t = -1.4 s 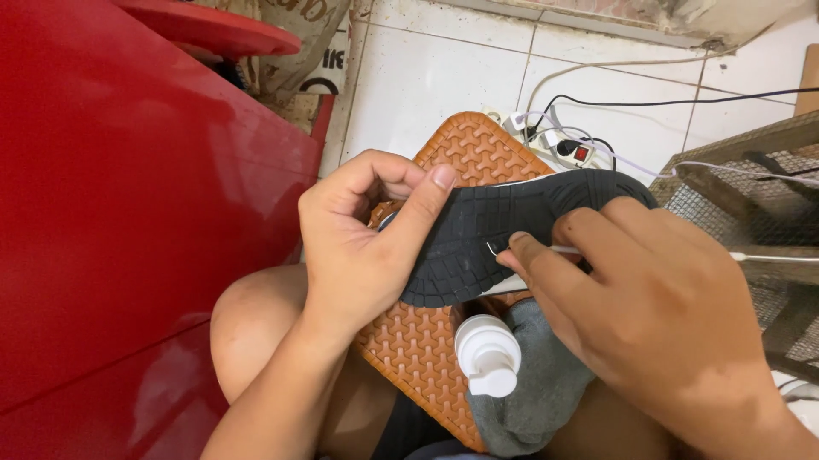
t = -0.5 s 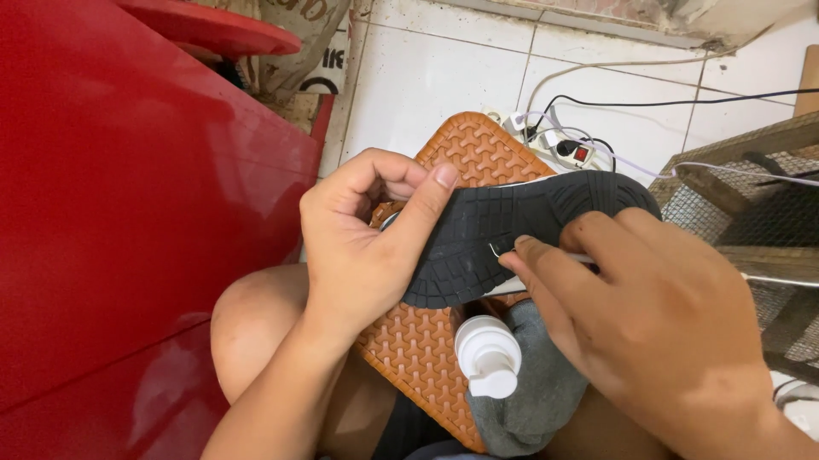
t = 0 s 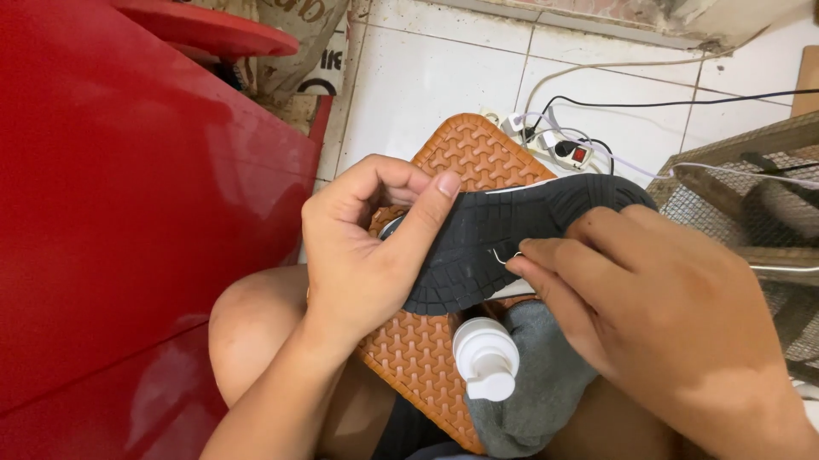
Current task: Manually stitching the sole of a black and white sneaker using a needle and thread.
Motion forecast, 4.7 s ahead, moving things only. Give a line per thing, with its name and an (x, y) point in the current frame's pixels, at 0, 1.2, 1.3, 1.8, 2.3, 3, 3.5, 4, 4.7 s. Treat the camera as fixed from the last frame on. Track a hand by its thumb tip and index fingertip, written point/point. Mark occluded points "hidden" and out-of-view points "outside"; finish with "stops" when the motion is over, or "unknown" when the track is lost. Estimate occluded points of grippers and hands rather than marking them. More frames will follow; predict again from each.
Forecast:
black-soled sneaker: (514, 225) (512, 234) (520, 231) (538, 215) (545, 211) stops
thin hooked metal pick: (504, 262) (516, 275) (515, 273) (513, 257) (517, 251) stops
left hand: (448, 180)/(436, 196) (479, 283)/(479, 210) (473, 316)/(483, 233) (496, 314)/(471, 253) (503, 314)/(475, 260) (503, 304)/(467, 256) (504, 309)/(468, 259) (506, 306)/(469, 258) (519, 293)/(498, 222)
right hand: (522, 262)/(536, 251) (539, 282)/(543, 260) (538, 278)/(547, 260) (535, 259)/(552, 256) (536, 248)/(551, 247) (534, 238)/(562, 272) (530, 245)/(546, 239) stops

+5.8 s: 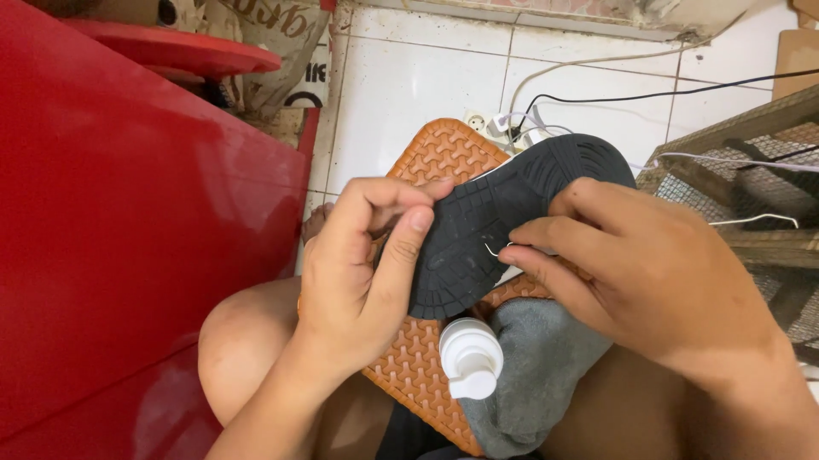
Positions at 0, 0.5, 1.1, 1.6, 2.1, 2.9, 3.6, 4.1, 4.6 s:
black-soled sneaker: (507, 210) (507, 207) (503, 201) (503, 202) (503, 203) (506, 203) (503, 197) stops
thin hooked metal pick: (496, 254) (492, 246) (481, 249) (496, 236) (494, 241) (487, 240) (484, 234) (488, 224) (483, 231)
left hand: (421, 215)/(420, 198) (442, 222)/(436, 201) (454, 237)/(460, 208) (443, 225)/(450, 225) (450, 230)/(451, 210) (444, 223)/(441, 204) (443, 218)/(438, 200) stops
right hand: (519, 254)/(526, 241) (513, 246)/(522, 232) (508, 245)/(507, 231) (516, 241)/(518, 228) (513, 242)/(519, 234) (506, 226)/(536, 263) (502, 232)/(506, 219) (504, 215)/(520, 219) (500, 231)/(509, 220)

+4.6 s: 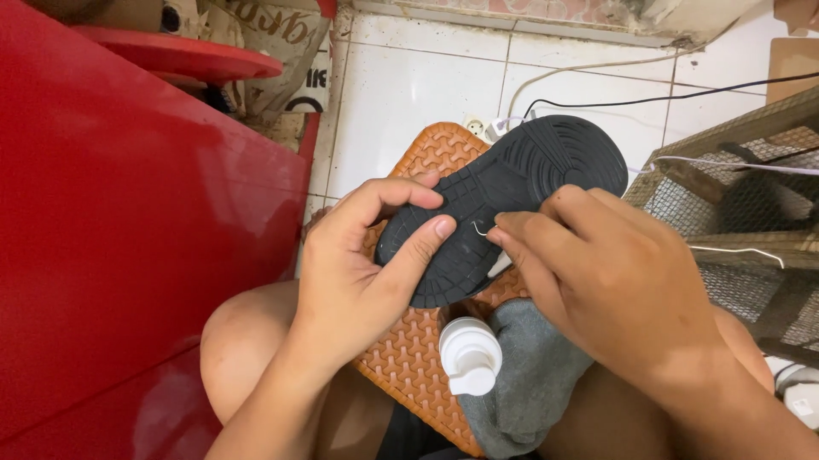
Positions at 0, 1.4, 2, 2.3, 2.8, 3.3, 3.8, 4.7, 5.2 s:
thin hooked metal pick: (484, 234) (501, 244) (495, 244) (489, 238) (485, 242) (486, 237) (506, 216) (483, 230) (499, 211)
left hand: (446, 222)/(437, 202) (427, 230)/(432, 248) (444, 237)/(453, 212) (442, 234)/(444, 204) (443, 233)/(441, 205) (445, 233)/(444, 206) (436, 226)/(437, 205) stops
right hand: (500, 233)/(509, 223) (526, 236)/(524, 234) (520, 233)/(521, 234) (519, 220)/(515, 226) (542, 228)/(507, 232) (529, 229)/(505, 225) (535, 202)/(523, 206) (521, 223)/(502, 220) (524, 200)/(522, 212)

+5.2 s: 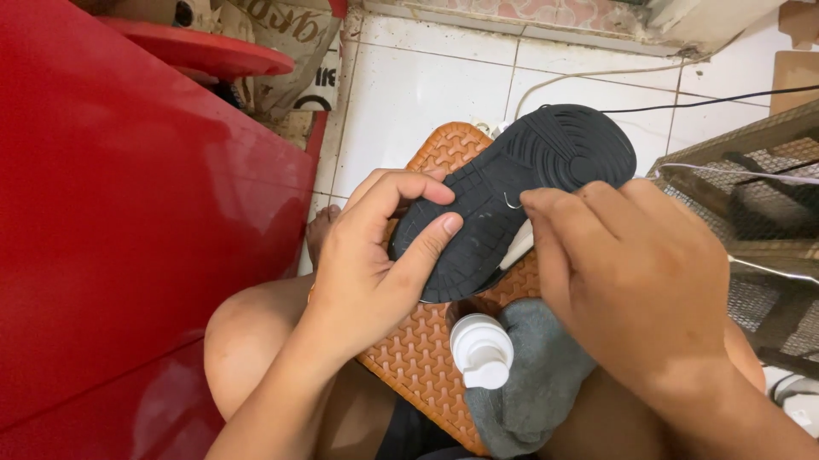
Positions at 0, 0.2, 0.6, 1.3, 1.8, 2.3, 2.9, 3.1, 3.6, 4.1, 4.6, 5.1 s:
black-soled sneaker: (511, 188) (510, 187) (515, 192) (515, 185) (515, 187) (517, 194) (511, 199) (504, 194) (509, 194) (510, 191) (506, 198) (526, 213)
thin hooked metal pick: (514, 207) (494, 223) (482, 235) (499, 220) (497, 221) (499, 222) (506, 226) (503, 212) (499, 238) (494, 236) (506, 245) (503, 261)
left hand: (450, 218)/(448, 199) (455, 221)/(461, 192) (443, 218)/(449, 218) (448, 221)/(452, 197) (452, 221)/(456, 204) (454, 223)/(457, 204) (457, 234)/(462, 216) (445, 232)/(453, 214) (450, 233)/(456, 216) (447, 232)/(454, 216) (441, 232)/(449, 212) (463, 247)/(471, 226)
right hand: (539, 197)/(537, 209) (521, 209)/(519, 209) (509, 225)/(510, 226) (529, 228)/(517, 215) (543, 224)/(518, 221) (537, 232)/(523, 228) (539, 231)/(543, 246) (531, 226)/(517, 225) (532, 226)/(522, 238) (535, 215)/(515, 224) (522, 227)/(521, 230) (513, 260)/(528, 246)

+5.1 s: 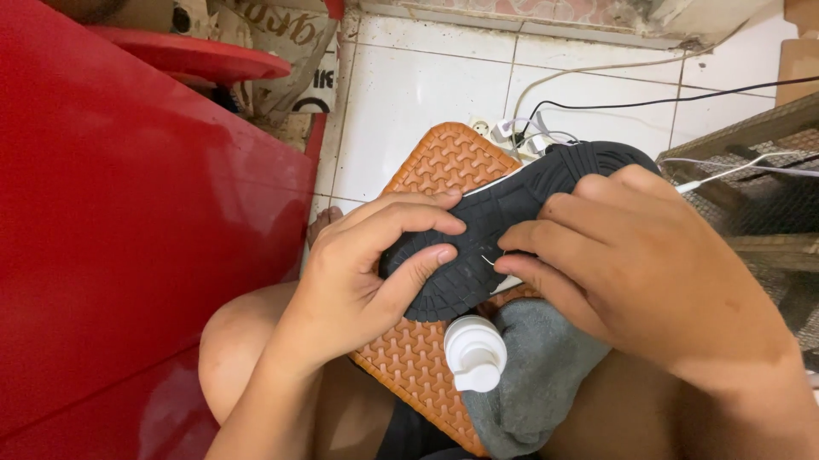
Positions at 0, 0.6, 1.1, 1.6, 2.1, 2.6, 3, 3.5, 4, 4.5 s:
black-soled sneaker: (512, 215) (511, 216) (507, 214) (507, 213) (506, 206) (502, 204) (503, 201) (505, 200) (504, 199) (505, 193)
thin hooked metal pick: (493, 263) (492, 255) (486, 250) (490, 254) (482, 241) (468, 247) (491, 238) (489, 243) (488, 241) (485, 232)
left hand: (449, 250)/(457, 229) (451, 250)/(460, 231) (442, 244)/(451, 229) (444, 242)/(453, 226) (441, 237)/(451, 222) (448, 246)/(455, 238) (438, 236)/(431, 246) (444, 238)/(453, 222) stops
right hand: (503, 261)/(518, 247) (501, 253)/(550, 257) (498, 240)/(533, 249) (502, 247)/(549, 255) (492, 233)/(529, 239) (488, 235)/(489, 227) (506, 239)/(512, 222) (501, 245)/(512, 228) (500, 242)/(513, 228) (494, 231)/(517, 222)

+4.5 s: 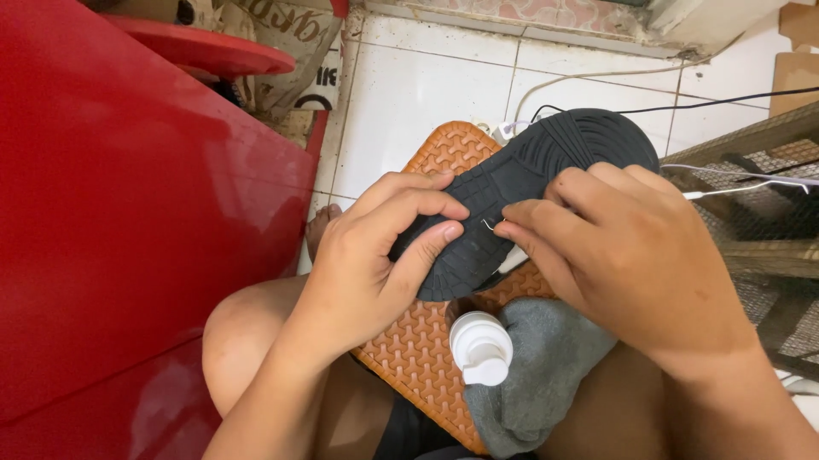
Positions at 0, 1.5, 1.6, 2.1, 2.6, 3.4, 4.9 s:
black-soled sneaker: (516, 189) (511, 183) (510, 183) (512, 180) (513, 181) (512, 177) (487, 221)
thin hooked metal pick: (493, 229) (481, 224) (480, 224) (484, 222) (485, 224) (489, 216) (472, 202)
left hand: (451, 228)/(460, 215) (441, 224)/(440, 231) (442, 224)/(441, 231) (444, 227)/(453, 216) (447, 231)/(458, 215) (455, 237)/(458, 217) (454, 243)/(455, 226)
right hand: (502, 227)/(524, 219) (492, 217)/(502, 205) (492, 216)/(502, 205) (495, 216)/(505, 202) (494, 219)/(504, 205) (509, 208)/(504, 192) (496, 196)/(464, 154)

